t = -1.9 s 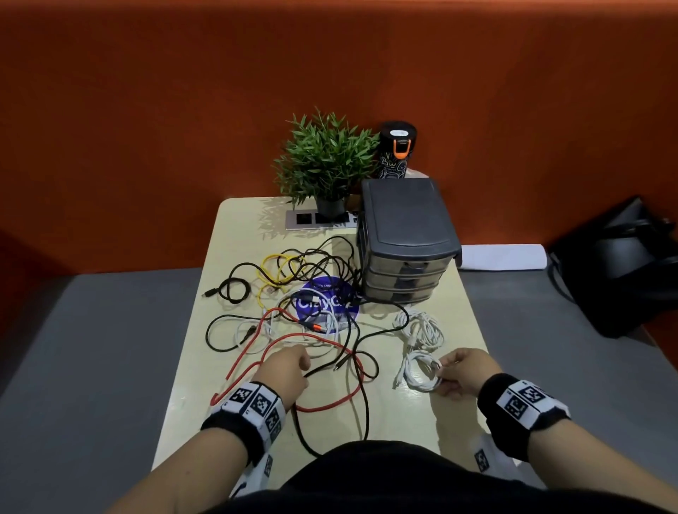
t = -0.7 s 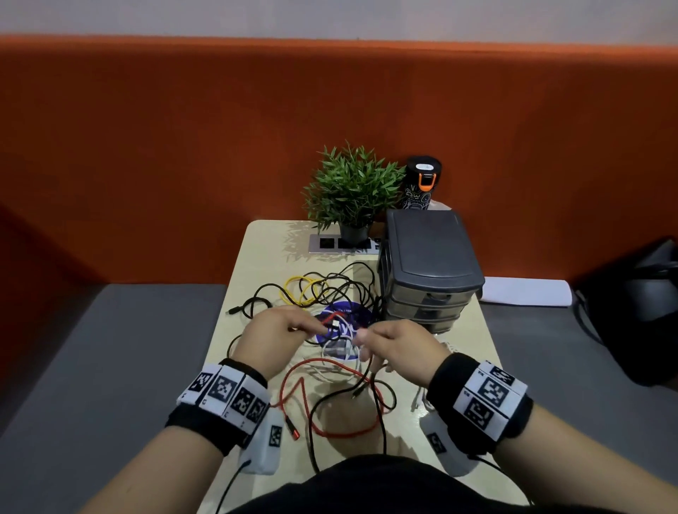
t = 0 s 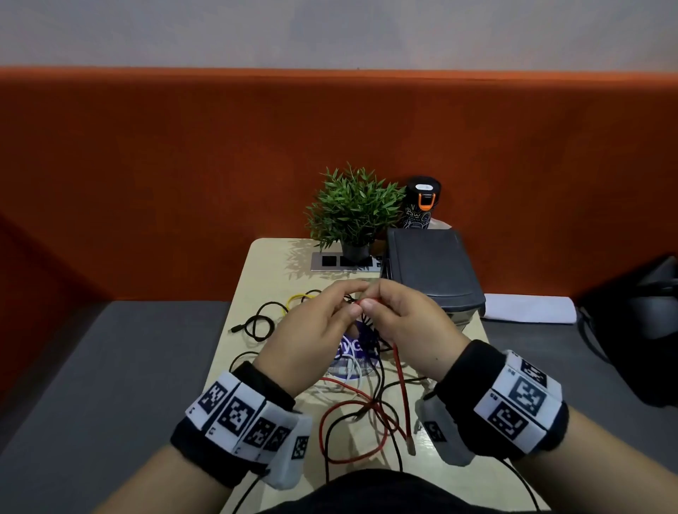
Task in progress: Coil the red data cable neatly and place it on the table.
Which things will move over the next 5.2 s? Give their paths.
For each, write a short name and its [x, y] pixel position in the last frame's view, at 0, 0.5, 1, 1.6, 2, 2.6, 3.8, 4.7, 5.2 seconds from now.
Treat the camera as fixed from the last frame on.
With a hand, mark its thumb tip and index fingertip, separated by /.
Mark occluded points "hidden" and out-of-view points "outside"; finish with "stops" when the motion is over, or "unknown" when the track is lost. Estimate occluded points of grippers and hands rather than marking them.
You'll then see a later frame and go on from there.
red data cable: [371, 403] [373, 383] [349, 360] [336, 301] [344, 279] [356, 307] [346, 269] [345, 268] [327, 233]
left hand: [357, 303]/[379, 285] [351, 301]/[360, 312] [335, 270]/[349, 243] [312, 299]/[351, 258] [305, 241]/[330, 230] [334, 273]/[356, 291] [333, 250]/[350, 276] [341, 254]/[345, 272] [331, 218]/[344, 234]
right hand: [360, 300]/[358, 313] [356, 290]/[354, 283] [350, 295]/[328, 288] [345, 310]/[329, 298] [359, 300]/[351, 290] [354, 312]/[359, 286] [351, 270]/[349, 281] [345, 280]/[351, 290] [340, 256]/[320, 253]

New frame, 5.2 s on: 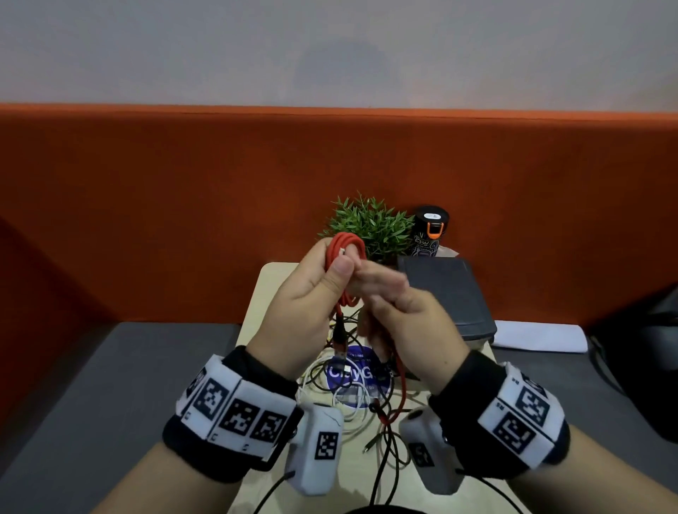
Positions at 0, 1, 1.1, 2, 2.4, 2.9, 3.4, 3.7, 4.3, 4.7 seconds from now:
red data cable: [346, 265] [346, 295] [348, 292] [373, 289] [379, 302] [386, 307] [386, 305] [387, 308] [385, 301] [389, 310]
left hand: [354, 253]/[365, 268] [368, 306]/[344, 321] [366, 298]/[348, 320] [356, 269]/[358, 303] [371, 282]/[378, 303] [374, 290]/[369, 304] [372, 289]/[370, 298] [375, 298]/[375, 301] [367, 291]/[371, 285] [365, 298]/[369, 289]
right hand: [358, 287]/[340, 284] [389, 303]/[378, 303] [387, 299]/[369, 287] [368, 301]/[357, 309] [381, 294]/[376, 305] [388, 311]/[384, 284] [383, 305]/[371, 291] [388, 316]/[374, 286] [388, 307]/[391, 292] [392, 322]/[371, 300]

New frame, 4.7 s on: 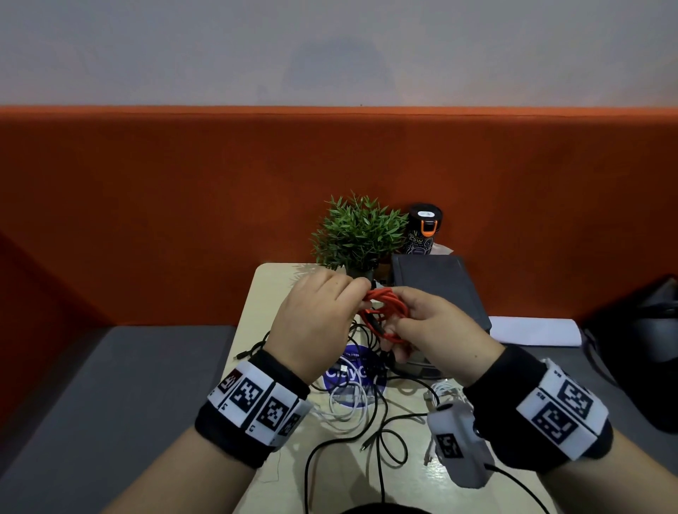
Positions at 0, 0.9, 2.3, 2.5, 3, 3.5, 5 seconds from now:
red data cable: [383, 309] [365, 301] [386, 299] [375, 303] [385, 309] [386, 314] [369, 324]
left hand: [359, 298]/[363, 289] [344, 281]/[353, 276] [367, 285]/[379, 281] [353, 284]/[368, 284] [366, 295]/[375, 288] [358, 333]/[384, 302] [360, 327]/[360, 314]
right hand: [386, 322]/[365, 299] [385, 318]/[368, 296] [381, 300]/[376, 296] [373, 312]/[365, 310] [374, 321]/[386, 317] [379, 325]/[391, 323] [384, 315]/[374, 318]

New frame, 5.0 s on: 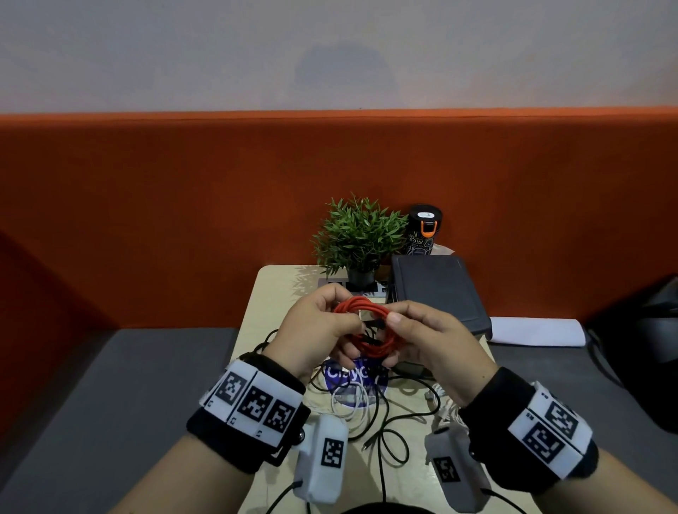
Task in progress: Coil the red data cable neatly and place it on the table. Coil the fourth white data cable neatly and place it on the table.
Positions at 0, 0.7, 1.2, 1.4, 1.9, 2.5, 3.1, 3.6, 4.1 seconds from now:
red data cable: [368, 323] [374, 315] [373, 313] [377, 311] [392, 306] [392, 306] [417, 353] [479, 402] [427, 403]
left hand: [359, 327]/[358, 313] [374, 328]/[373, 311] [382, 321]/[381, 309] [379, 315]/[379, 305] [384, 306]/[391, 294] [382, 332]/[388, 316] [385, 361]/[391, 337] [337, 453]/[353, 428] [318, 436]/[339, 423]
right hand: [382, 314]/[372, 317] [397, 318]/[382, 310] [394, 323]/[381, 310] [392, 324]/[385, 311] [393, 316]/[401, 309] [401, 306]/[400, 305] [424, 353]/[417, 345] [487, 409]/[490, 406] [433, 398]/[435, 400]

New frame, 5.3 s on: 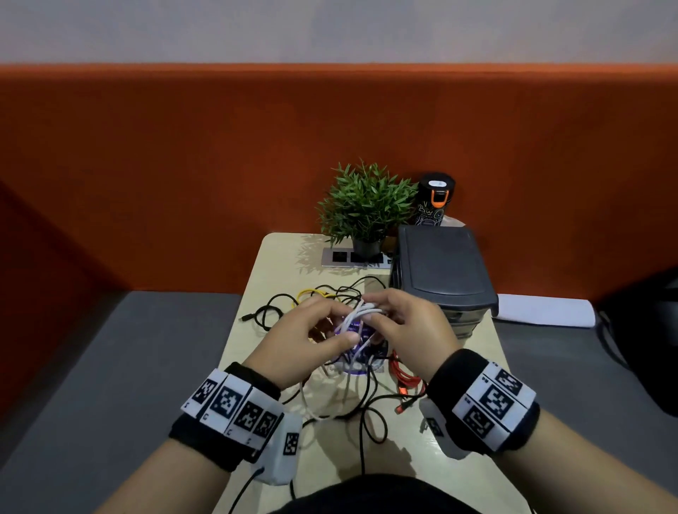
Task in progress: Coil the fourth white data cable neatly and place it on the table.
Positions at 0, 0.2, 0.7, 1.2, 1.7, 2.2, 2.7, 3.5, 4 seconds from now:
white data cable: [358, 323] [356, 311] [361, 247] [378, 292] [370, 271] [376, 275] [328, 252] [347, 251] [354, 252]
left hand: [356, 333]/[359, 320] [336, 295]/[351, 295] [258, 247]/[276, 253] [298, 275]/[313, 265] [333, 237]/[365, 239] [361, 268]/[392, 258] [321, 226]/[337, 195] [342, 261]/[375, 243] [357, 251]/[381, 260]
right hand: [363, 314]/[357, 298] [373, 297]/[371, 294] [457, 260]/[440, 270] [430, 259]/[406, 264] [421, 229]/[398, 243] [418, 230]/[407, 244] [356, 299]/[343, 303] [352, 281]/[340, 272] [378, 240]/[370, 235]

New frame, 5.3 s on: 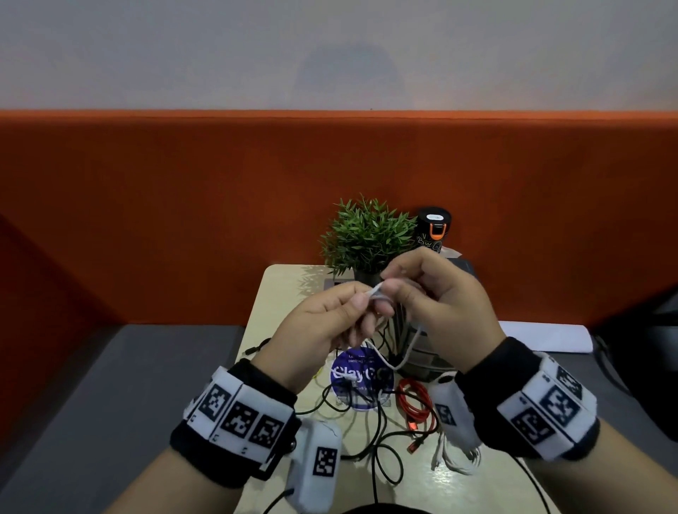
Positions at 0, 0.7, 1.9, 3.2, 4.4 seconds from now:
white data cable: [383, 302] [368, 298] [364, 298] [342, 277] [367, 307]
left hand: [364, 292]/[389, 311] [371, 295]/[372, 300] [360, 293]/[365, 309] [318, 265]/[339, 267] [361, 307]/[388, 301]
right hand: [379, 283]/[382, 281] [356, 345]/[361, 343] [363, 321]/[369, 325] [352, 348]/[349, 292] [391, 306]/[365, 278]

